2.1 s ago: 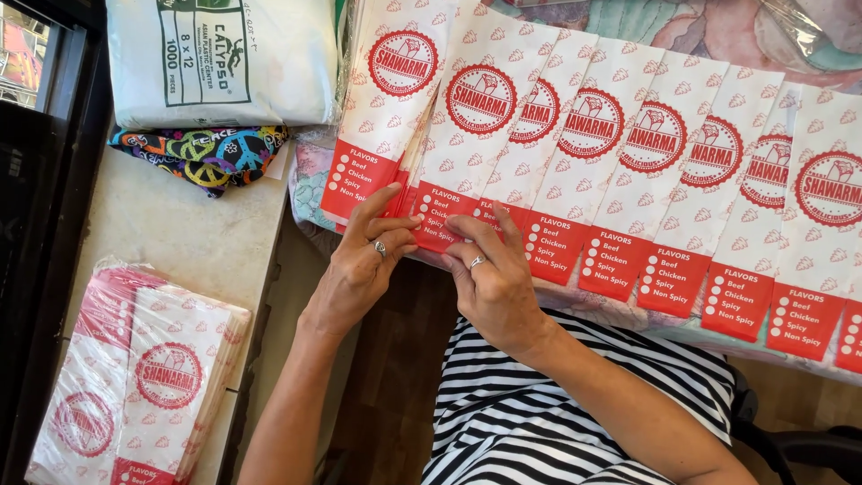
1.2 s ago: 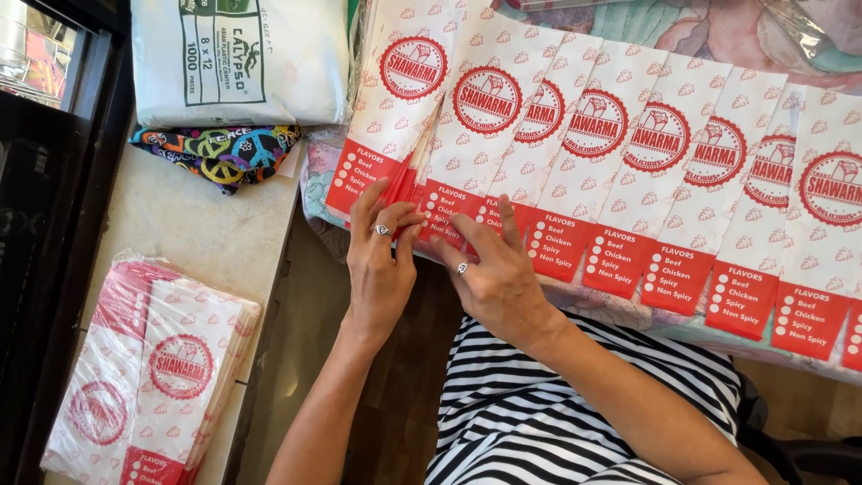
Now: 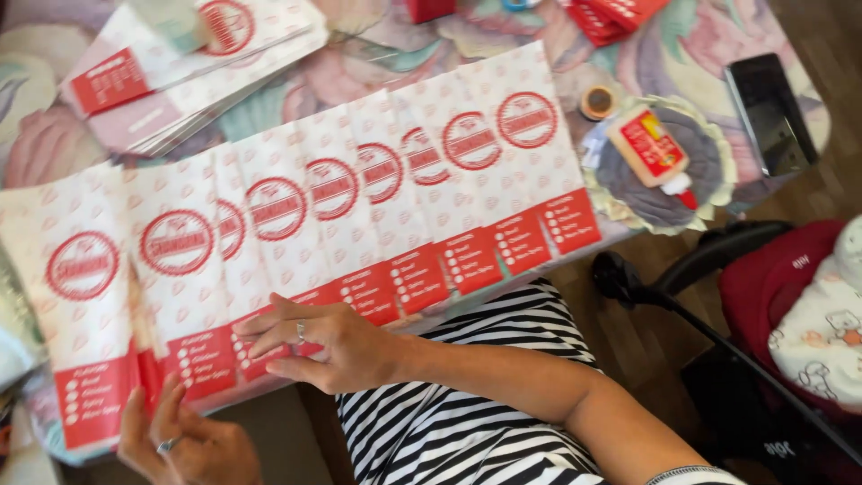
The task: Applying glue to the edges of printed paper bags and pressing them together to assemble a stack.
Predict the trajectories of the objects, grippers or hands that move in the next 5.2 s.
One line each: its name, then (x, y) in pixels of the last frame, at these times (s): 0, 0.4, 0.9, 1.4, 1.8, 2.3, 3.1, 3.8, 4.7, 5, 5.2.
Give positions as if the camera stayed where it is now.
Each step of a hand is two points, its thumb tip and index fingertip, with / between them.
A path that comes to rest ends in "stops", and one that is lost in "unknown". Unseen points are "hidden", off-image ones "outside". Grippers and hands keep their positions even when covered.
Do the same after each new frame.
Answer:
bunch of red and white shawarma paper bags: (357, 222) (357, 222) (357, 222) (357, 222) (357, 222) (357, 222) (357, 222) (387, 205) (329, 225) (347, 212) (352, 210)
left hand: (171, 403)/(171, 383) (433, 271)/(417, 253) (625, 209)/(629, 174) (623, 200)/(624, 196) (617, 194)/(618, 188) (614, 195)/(619, 198) (629, 194)/(624, 209) (242, 292)/(169, 282) (304, 251)/(201, 259) (335, 231)/(260, 236) (320, 234)/(261, 238)
right hand: (271, 367)/(253, 354) (613, 244)/(624, 209) (690, 203)/(664, 193) (702, 209)/(689, 205) (671, 204)/(671, 200) (679, 204)/(686, 207) (668, 213)/(675, 214) (533, 245)/(551, 175) (415, 250)/(442, 180) (392, 249)/(410, 178) (403, 236)/(423, 176)

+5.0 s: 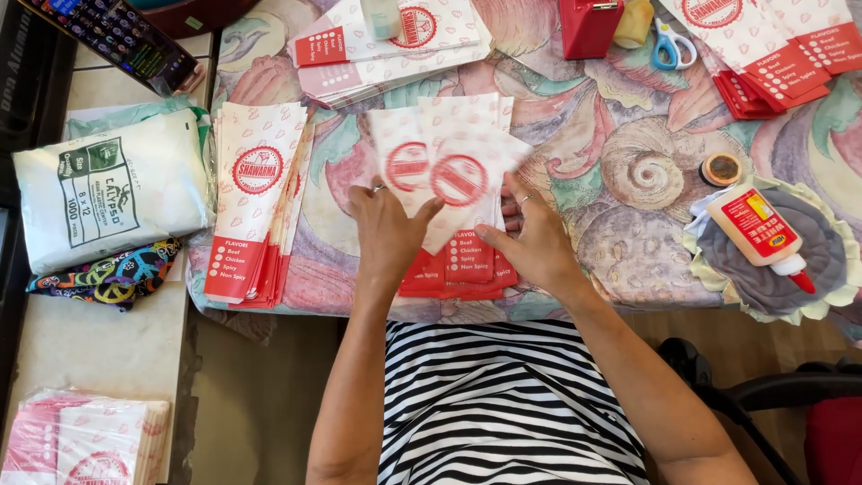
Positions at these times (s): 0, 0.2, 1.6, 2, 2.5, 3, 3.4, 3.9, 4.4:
bunch of red and white shawarma paper bags: (448, 195) (453, 195) (429, 188) (438, 187) (444, 191) (454, 189) (465, 189) (456, 209) (507, 214)
left hand: (437, 203)/(377, 189) (426, 200)/(378, 190) (435, 213)/(400, 200) (408, 199)/(439, 175) (421, 195)/(427, 188) (423, 191)/(431, 198) (430, 196)/(429, 190) (443, 199)/(430, 174) (395, 218)/(358, 181)
right hand: (479, 233)/(514, 180) (492, 225)/(525, 183) (440, 219)/(453, 169) (496, 187)/(508, 196) (503, 241)/(521, 200) (540, 208)/(552, 186) (579, 199)/(581, 193) (531, 264)/(589, 181) (585, 240)/(611, 209)

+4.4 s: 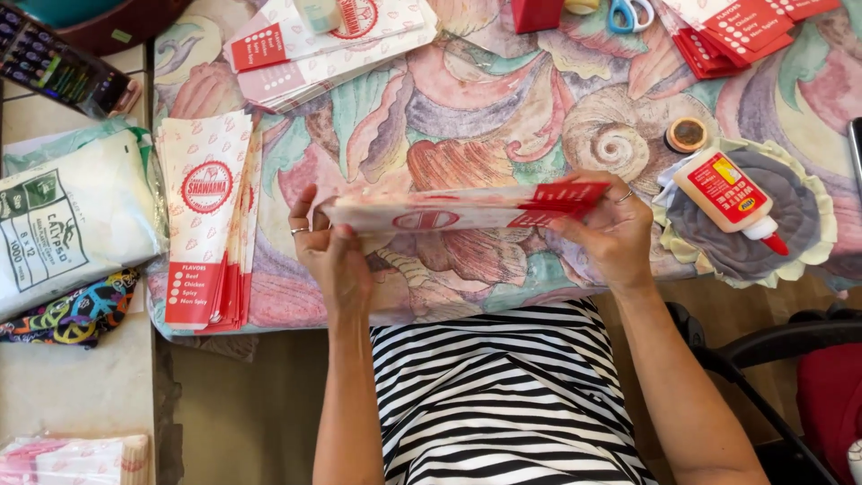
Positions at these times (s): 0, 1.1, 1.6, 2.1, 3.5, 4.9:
bunch of red and white shawarma paper bags: (465, 206) (521, 203) (491, 219) (499, 217) (492, 221) outside
left hand: (343, 225)/(305, 189) (437, 240)/(377, 185) (437, 237)/(385, 189) (436, 241)/(384, 193) (430, 237)/(384, 199) (668, 449)/(604, 455)
right hand: (546, 226)/(570, 190) (636, 198)/(676, 155) (635, 199)/(626, 187) (619, 214)/(621, 215) (577, 236)/(582, 217) (623, 426)/(635, 408)

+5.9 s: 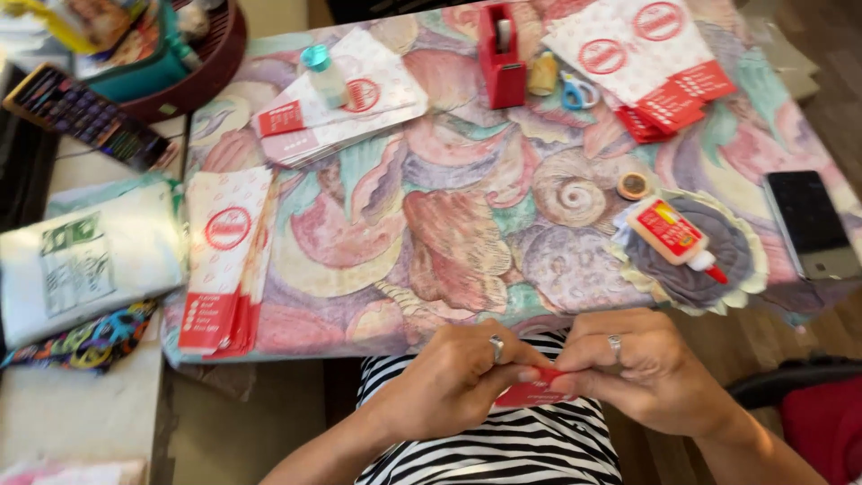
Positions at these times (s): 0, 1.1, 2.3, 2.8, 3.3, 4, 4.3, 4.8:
bunch of red and white shawarma paper bags: (512, 391) (419, 357) (242, 249) (272, 247) stops
red and white shawarma paper bag: hidden hidden (268, 242) (435, 226) (438, 224) (462, 211) stops
left hand: (533, 370)/(551, 364) (480, 325)/(488, 322) (279, 307)/(252, 281) (478, 292)/(442, 257) (432, 316)/(430, 285) (483, 316)/(479, 297) (480, 312)/(475, 303) (473, 300)/(471, 296)
right hand: (551, 384)/(559, 383) (505, 345)/(475, 294) unknown

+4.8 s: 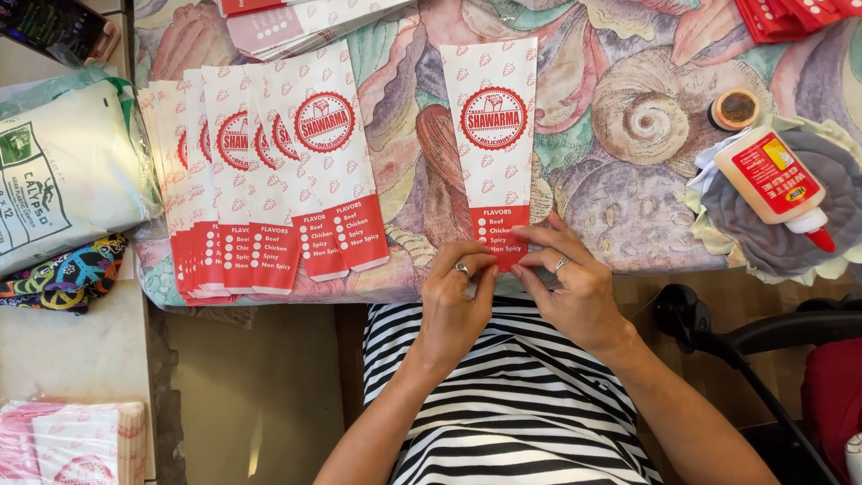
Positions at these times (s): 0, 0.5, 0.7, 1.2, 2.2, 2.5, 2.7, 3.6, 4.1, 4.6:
red and white shawarma paper bag: (496, 154) (495, 157) (496, 154) (640, 154) (652, 152) (652, 151) (654, 150) (650, 142) stops
red and white shawarma paper bag: (334, 158) (334, 158) (334, 158) (334, 158) (355, 181) (517, 172) (580, 158) (592, 159) (594, 157) (594, 149)
left hand: (496, 265)/(493, 260) (480, 264)/(495, 262) (453, 245)/(448, 229) (422, 226)/(388, 193) (439, 226)/(383, 185) (600, 262)/(542, 197) (644, 261)/(601, 186) (605, 285)/(601, 266) (603, 281)/(594, 272) (609, 272)/(599, 267)
right hand: (509, 262)/(520, 263) (528, 258)/(511, 253) (486, 268)/(479, 232) (615, 264)/(620, 228) (629, 264)/(641, 231) (608, 262)/(618, 232) (635, 270)/(643, 234) (606, 288)/(611, 269) (612, 280)/(613, 265) (623, 270)/(619, 264)

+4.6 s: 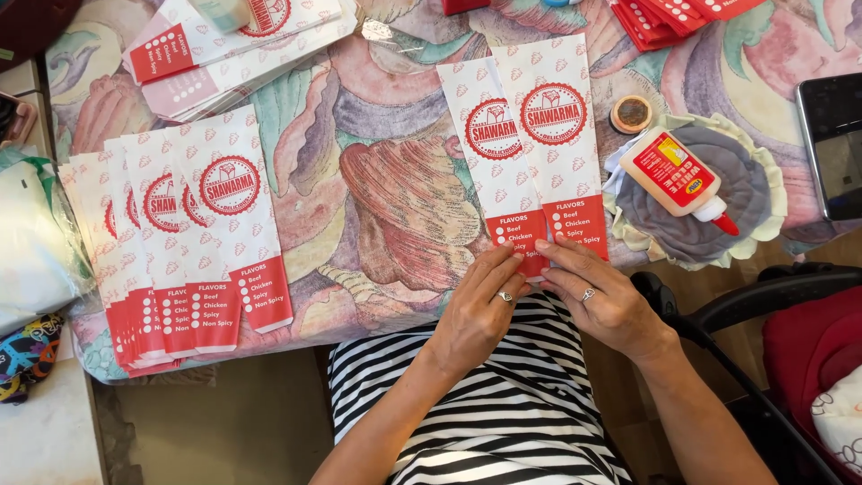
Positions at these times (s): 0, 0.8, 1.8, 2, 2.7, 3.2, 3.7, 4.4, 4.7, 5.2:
red and white shawarma paper bag: (241, 220) (241, 220) (241, 220) (249, 219) (300, 198) (446, 157) (454, 174) stops
left hand: (531, 282)/(522, 278) (509, 274)/(512, 265) (384, 261)/(381, 238) (291, 265)/(228, 246) (332, 247)/(265, 216) (464, 214)/(427, 132) (471, 240)/(434, 199) (475, 296)/(472, 287) (472, 289)/(469, 286) (449, 279)/(461, 279)
right hand: (544, 278)/(540, 273) (546, 269)/(543, 267) (570, 262)/(569, 237) (560, 263)/(563, 235) (575, 266)/(582, 237) (581, 265)/(586, 238) (548, 265)/(546, 251) (488, 290)/(483, 283) (489, 285)/(488, 281) (484, 281)/(481, 281)

